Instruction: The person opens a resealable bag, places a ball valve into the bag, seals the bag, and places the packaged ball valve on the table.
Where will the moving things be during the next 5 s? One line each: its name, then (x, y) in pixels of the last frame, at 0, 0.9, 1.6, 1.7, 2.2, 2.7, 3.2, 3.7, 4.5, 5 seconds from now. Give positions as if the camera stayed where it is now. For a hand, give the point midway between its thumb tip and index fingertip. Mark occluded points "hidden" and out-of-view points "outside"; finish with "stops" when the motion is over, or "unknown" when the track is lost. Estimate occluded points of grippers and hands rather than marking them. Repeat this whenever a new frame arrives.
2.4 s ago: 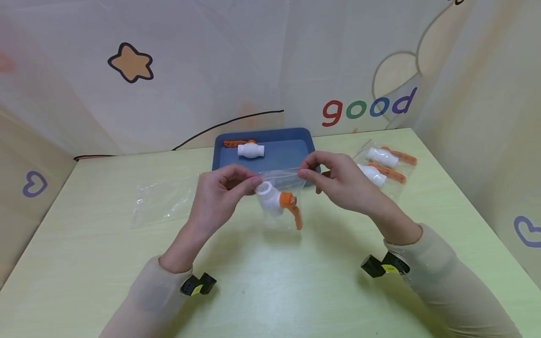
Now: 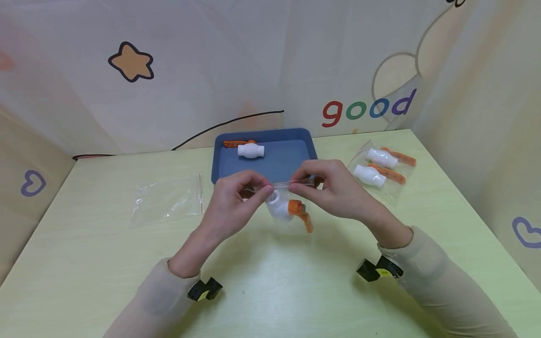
clear zip bag with a white and orange ball valve inside: (286, 207) (285, 211) (287, 216) (287, 216) (283, 211) (285, 210) (287, 212) (284, 197) (289, 194) (295, 196)

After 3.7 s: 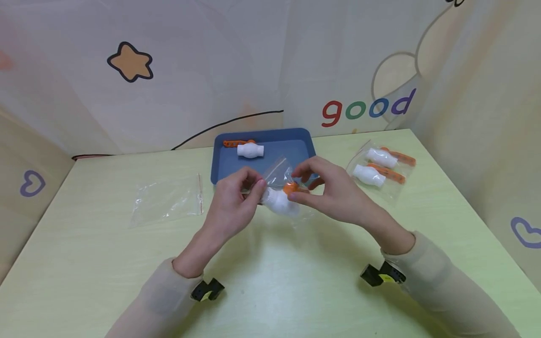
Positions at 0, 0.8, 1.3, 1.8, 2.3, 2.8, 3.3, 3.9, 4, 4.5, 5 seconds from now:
clear zip bag with a white and orange ball valve inside: (283, 197) (289, 194) (294, 195) (322, 193) (343, 196) (352, 195) (353, 192) (353, 189) (353, 189) (359, 189) (365, 189)
left hand: (269, 184) (273, 185) (277, 187) (264, 191) (257, 201) (258, 208) (257, 212) (256, 212) (255, 211) (245, 207) (224, 192)
right hand: (293, 187) (289, 193) (296, 194) (320, 191) (340, 196) (348, 194) (348, 191) (349, 187) (348, 187) (333, 195) (322, 207)

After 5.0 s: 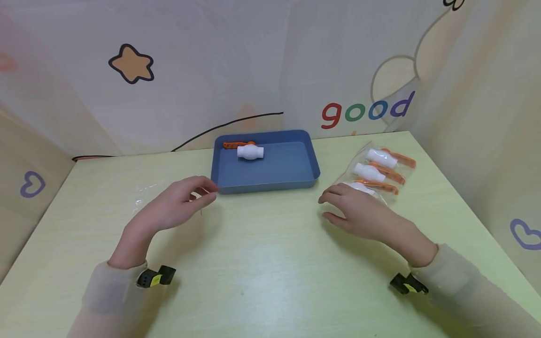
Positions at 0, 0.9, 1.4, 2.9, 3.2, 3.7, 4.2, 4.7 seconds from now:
clear resealable plastic bag: (152, 196) (188, 198) (191, 197) (200, 204) (214, 207) (242, 217) (263, 222) (268, 223)
left hand: (223, 193) (199, 194) (201, 195) (212, 199) (225, 202) (251, 210) (268, 217) (274, 218)

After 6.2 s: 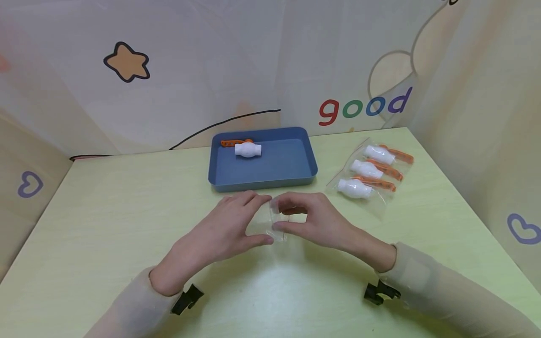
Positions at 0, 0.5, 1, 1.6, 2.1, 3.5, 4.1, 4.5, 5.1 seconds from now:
clear resealable plastic bag: (264, 222) (260, 223) (257, 221) (255, 221) (257, 221) (257, 231) stops
white ball valve with orange handle: (247, 148) (247, 148) (247, 148) (247, 148) (247, 148) (246, 149) (246, 150) (246, 156) (249, 162)
left hand: (274, 217) (268, 217) (263, 214) (261, 212) (259, 213) (259, 222) stops
right hand: (275, 215) (274, 214) (273, 212) (275, 205) (280, 176) (258, 155) (257, 158) (254, 161) (259, 163)

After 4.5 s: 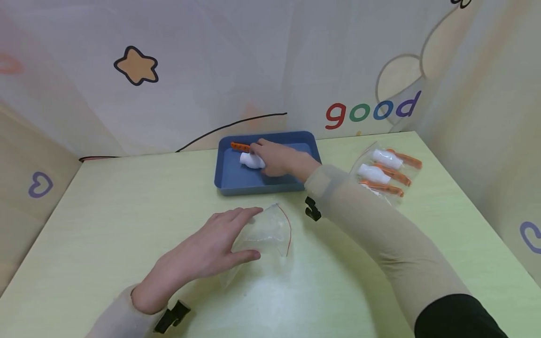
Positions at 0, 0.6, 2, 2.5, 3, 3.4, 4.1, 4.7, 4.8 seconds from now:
clear resealable plastic bag: (263, 237) (263, 237) (260, 234) (255, 228) (248, 219) (241, 213) (245, 214) (248, 214) (249, 214)
white ball valve with orange handle: (252, 159) (255, 165) (260, 160) (265, 162) (280, 163) (293, 169) (294, 185) (285, 194) (283, 195)
left hand: (264, 228) (264, 228) (263, 226) (259, 220) (252, 210) (246, 205) unknown
right hand: (259, 164) (265, 166) (269, 158) (275, 160) (292, 161) (307, 165) (309, 180) (299, 189) (298, 190)

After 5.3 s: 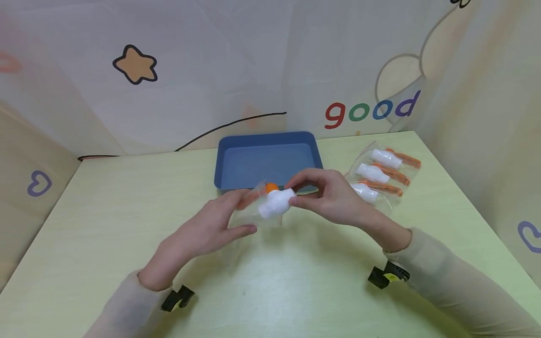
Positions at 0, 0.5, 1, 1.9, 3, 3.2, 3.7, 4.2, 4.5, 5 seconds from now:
clear resealable plastic bag: (252, 214) (256, 215) (258, 213) (260, 207) (264, 197) (265, 196) (268, 198) (272, 202) stops
white ball valve with orange handle: (276, 201) (271, 206) (266, 208) (260, 204) (260, 197) (261, 204) (275, 211) (281, 212) stops
left hand: (260, 208) (265, 208) (268, 207) (266, 204) (266, 195) (268, 196) (261, 188) (254, 185) stops
right hand: (290, 195) (286, 199) (282, 203) (287, 192) (283, 198) (284, 197) (290, 190) (295, 187) (297, 186) (299, 184)

